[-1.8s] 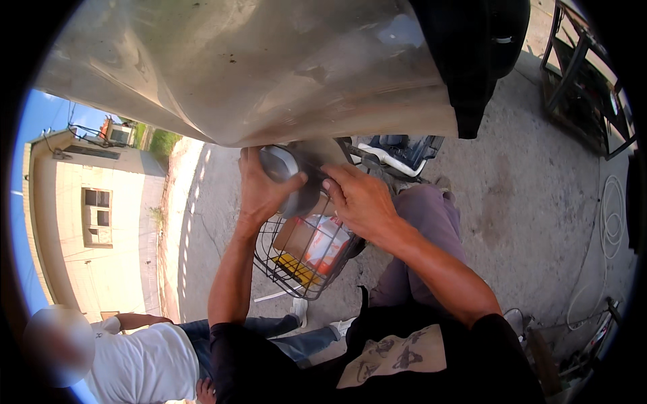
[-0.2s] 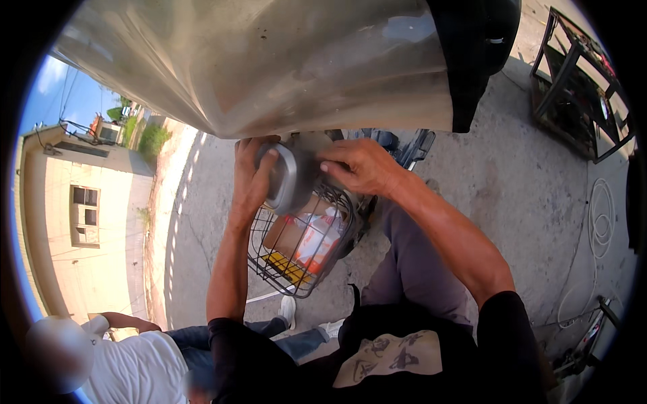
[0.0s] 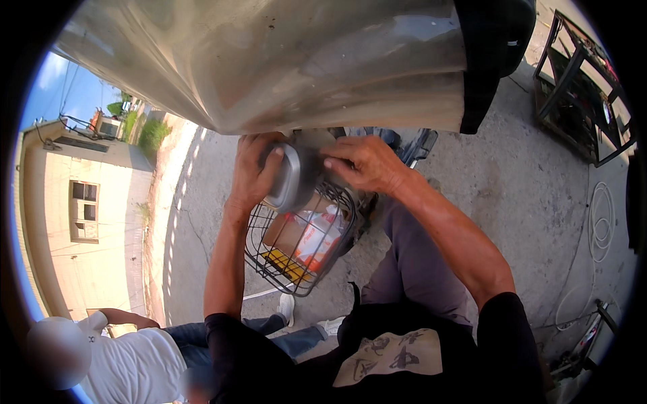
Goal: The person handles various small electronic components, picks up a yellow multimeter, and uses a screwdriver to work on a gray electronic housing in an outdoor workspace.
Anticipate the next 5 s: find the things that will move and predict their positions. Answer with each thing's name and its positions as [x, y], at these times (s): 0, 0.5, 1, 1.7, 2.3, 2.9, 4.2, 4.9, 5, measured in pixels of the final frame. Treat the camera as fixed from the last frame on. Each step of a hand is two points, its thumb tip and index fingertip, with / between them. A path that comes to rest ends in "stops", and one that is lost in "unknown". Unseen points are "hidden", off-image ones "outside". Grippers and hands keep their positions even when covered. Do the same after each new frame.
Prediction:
black-handled screwdriver: hidden hidden hidden hidden hidden hidden [333, 168] [326, 164] [323, 158]
left hand: [275, 154]/[279, 141] [275, 148]/[280, 137] [285, 149]/[279, 140] [297, 143]/[282, 139] [299, 140]/[283, 134] [305, 135]/[292, 131] [295, 129]/[289, 129] [308, 128]/[296, 128] [304, 127]/[294, 127]
right hand: [330, 164]/[324, 154] [334, 179]/[332, 168] [336, 200]/[339, 191] [353, 211]/[343, 190] [347, 207]/[343, 194] [332, 176]/[331, 171] [338, 188]/[327, 175] [322, 175]/[318, 161] [323, 175]/[319, 162]

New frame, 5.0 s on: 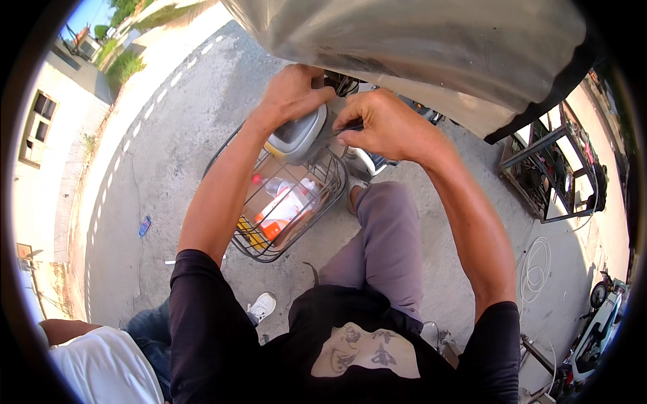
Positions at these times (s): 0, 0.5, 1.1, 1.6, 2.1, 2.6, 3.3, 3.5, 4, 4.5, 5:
gray square headlight housing with silver rim: [301, 134] [298, 132] [297, 133] [300, 130] [299, 128] [298, 134] [293, 133] [296, 128] [284, 125] [299, 122] [298, 128]
black-handled screwdriver: [349, 126] [356, 133] [349, 131] [362, 131] [355, 133] [349, 142] [350, 162] [350, 162] [311, 152] [382, 191] [384, 189]
left hand: [327, 94]/[312, 92] [327, 95]/[315, 89] [328, 94]/[315, 92] [331, 90]/[317, 85] [330, 90]/[322, 86] [329, 87]/[311, 85] [324, 81]/[316, 81] [326, 71]/[324, 71] [298, 68]/[296, 63] [260, 63]/[271, 65] [228, 129]/[238, 131]
right hand: [344, 142]/[341, 129] [354, 146]/[346, 135] [345, 142]/[342, 130] [355, 143]/[354, 131] [349, 145]/[346, 128] [348, 150]/[345, 136] [342, 166]/[338, 159] [342, 166]/[341, 153] [311, 176]/[308, 154] [375, 191]/[379, 180] [376, 187]/[380, 179]

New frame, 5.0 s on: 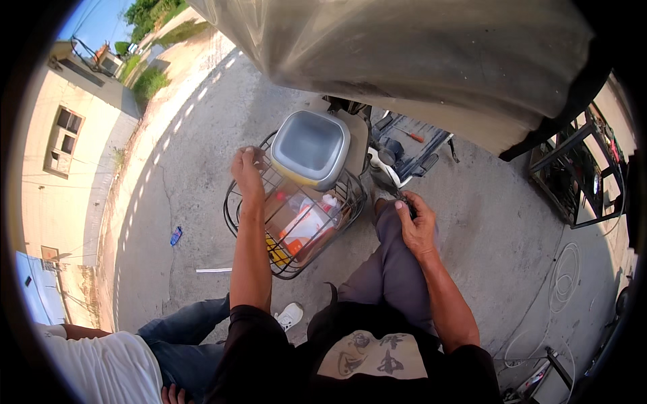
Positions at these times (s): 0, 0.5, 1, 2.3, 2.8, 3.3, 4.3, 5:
gray square headlight housing with silver rim: [310, 148] [310, 148] [310, 148] [319, 149] [311, 148] [314, 147] [315, 138] [301, 128]
black-handled screwdriver: [406, 204] [416, 200] [418, 200] [370, 187] [350, 196] [347, 204] [355, 188] [354, 189]
left hand: [249, 149]/[259, 150] [281, 156]/[285, 153] [286, 165]/[292, 152] [319, 181]/[293, 125] [304, 168]/[284, 130] [305, 168]/[289, 137] [282, 146]/[297, 136] [270, 144]/[294, 133]
right hand: [398, 202]/[403, 194] [406, 201]/[410, 194] [408, 202]/[414, 194] [366, 165]/[366, 169] [335, 170]/[348, 169] [345, 178]/[347, 177] [340, 186]/[345, 183] [340, 188]/[344, 185]

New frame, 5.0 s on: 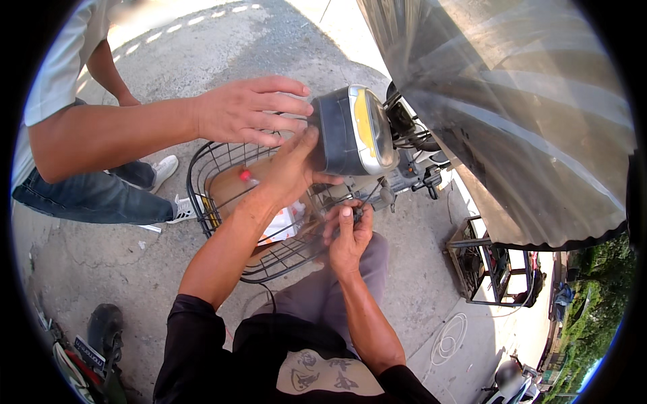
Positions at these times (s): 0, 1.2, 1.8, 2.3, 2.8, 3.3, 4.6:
gray square headlight housing with silver rim: [351, 131] [363, 157] [332, 158] [332, 153] [324, 155] stops
black-handled screwdriver: [357, 213] [368, 213] [348, 224] [356, 211] [367, 184] [377, 196] hidden
left hand: [311, 124]/[333, 128] [352, 183]/[364, 156] [318, 205]/[340, 173] [338, 175]/[326, 125] [316, 156]/[302, 115] [333, 164]/[311, 114] [327, 162]/[309, 115]
right hand: [346, 206]/[346, 204] [364, 210]/[357, 205] [356, 208]/[354, 203] [348, 201]/[352, 194] [367, 213]/[370, 180] [371, 217]/[372, 181] [372, 212]/[376, 180]

